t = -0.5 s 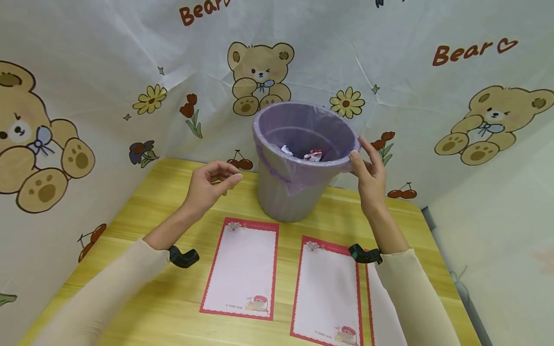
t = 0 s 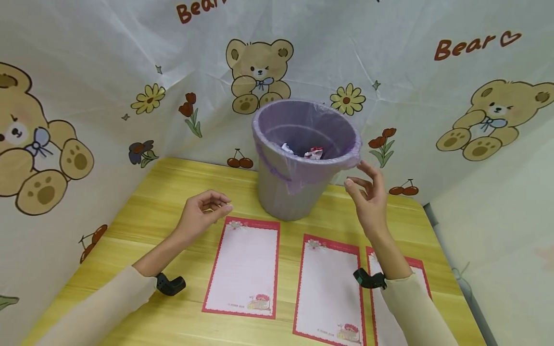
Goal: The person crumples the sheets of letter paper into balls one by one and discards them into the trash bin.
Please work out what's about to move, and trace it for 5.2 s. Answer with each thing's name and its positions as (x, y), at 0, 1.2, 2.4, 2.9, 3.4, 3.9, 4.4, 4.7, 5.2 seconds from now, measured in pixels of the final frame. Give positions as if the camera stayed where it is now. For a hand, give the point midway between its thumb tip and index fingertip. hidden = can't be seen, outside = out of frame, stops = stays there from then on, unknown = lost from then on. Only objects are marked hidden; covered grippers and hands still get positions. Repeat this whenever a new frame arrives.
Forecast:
red-bordered letter paper: (243, 267) (243, 267) (243, 265) (244, 264) (246, 264) (247, 263) (261, 252) (268, 252) (277, 254)
left hand: (232, 205) (231, 255) (229, 259) (229, 261) (227, 267) (228, 263) (239, 250) (244, 250) (254, 247)
right hand: (359, 172) (284, 253) (271, 261) (271, 262) (273, 263) (275, 262) (291, 257) (302, 256) (315, 259)

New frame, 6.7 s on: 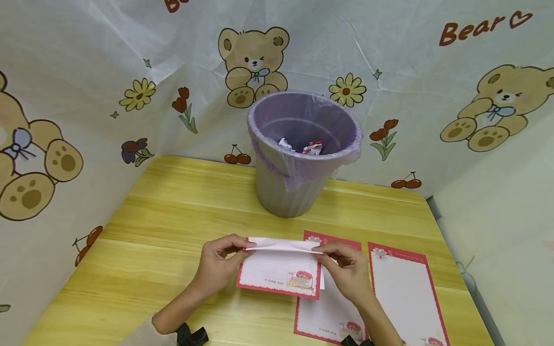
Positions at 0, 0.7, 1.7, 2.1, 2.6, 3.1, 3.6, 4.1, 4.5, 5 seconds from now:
red-bordered letter paper: (280, 262) (280, 261) (281, 260) (283, 264) (277, 264) (280, 260) (287, 253) (289, 249) (288, 253) (285, 253)
left hand: (257, 252) (259, 254) (278, 255) (281, 259) (278, 261) (277, 261) (281, 256) (284, 241) (287, 248) (281, 248)
right hand: (320, 255) (314, 257) (293, 259) (295, 260) (293, 261) (295, 252) (299, 247) (301, 249) (301, 254) (297, 248)

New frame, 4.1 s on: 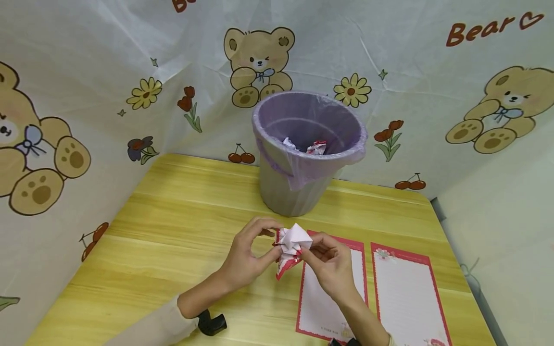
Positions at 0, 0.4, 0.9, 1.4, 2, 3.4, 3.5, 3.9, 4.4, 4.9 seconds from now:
left hand: (287, 240) (290, 247) (284, 247) (284, 248) (283, 242) (286, 256) (290, 262) (289, 261) (286, 252) (286, 255)
right hand: (304, 249) (303, 253) (300, 247) (299, 250) (297, 250) (304, 258) (305, 258) (300, 260) (296, 257) (296, 250)

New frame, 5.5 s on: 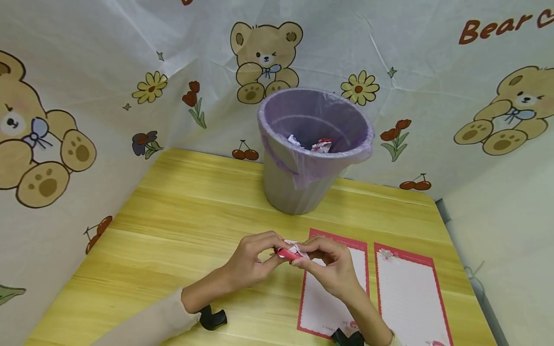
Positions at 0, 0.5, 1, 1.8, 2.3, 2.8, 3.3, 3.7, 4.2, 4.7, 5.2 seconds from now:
left hand: (294, 257) (292, 254) (294, 248) (291, 250) (292, 253) (291, 245) (292, 252) (291, 250) (288, 248) (292, 259) (291, 257)
right hand: (300, 258) (301, 257) (302, 257) (297, 256) (295, 257) (306, 244) (300, 256) (300, 254) (305, 260) (300, 262) (300, 261)

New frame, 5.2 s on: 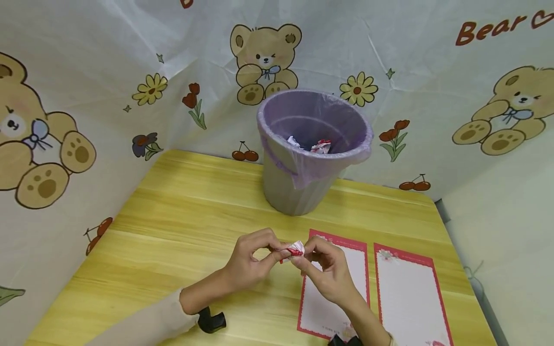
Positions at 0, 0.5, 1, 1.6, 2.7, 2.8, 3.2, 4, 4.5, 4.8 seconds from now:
red-bordered letter paper: (294, 250) (289, 252) (284, 255) (280, 255) (280, 256) (280, 256) (279, 253) (276, 222) (278, 207) (278, 195)
left hand: (291, 257) (286, 253) (282, 257) (277, 257) (277, 258) (277, 258) (276, 254) (270, 224) (272, 209) (271, 197)
right hand: (300, 261) (303, 254) (337, 212) (359, 175) (364, 132) stops

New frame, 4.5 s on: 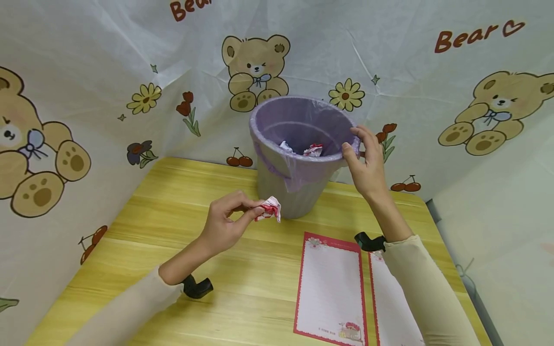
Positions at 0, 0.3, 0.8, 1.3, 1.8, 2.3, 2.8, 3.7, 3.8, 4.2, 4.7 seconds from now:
red-bordered letter paper: (270, 209) (269, 197) (269, 182) (272, 169) (277, 149) (275, 130) (281, 123) (294, 104) (295, 104) (298, 108) (300, 128)
left hand: (264, 211) (263, 199) (263, 185) (265, 171) (270, 150) (267, 130) (275, 119) (292, 98) (292, 97) (298, 101) (304, 121)

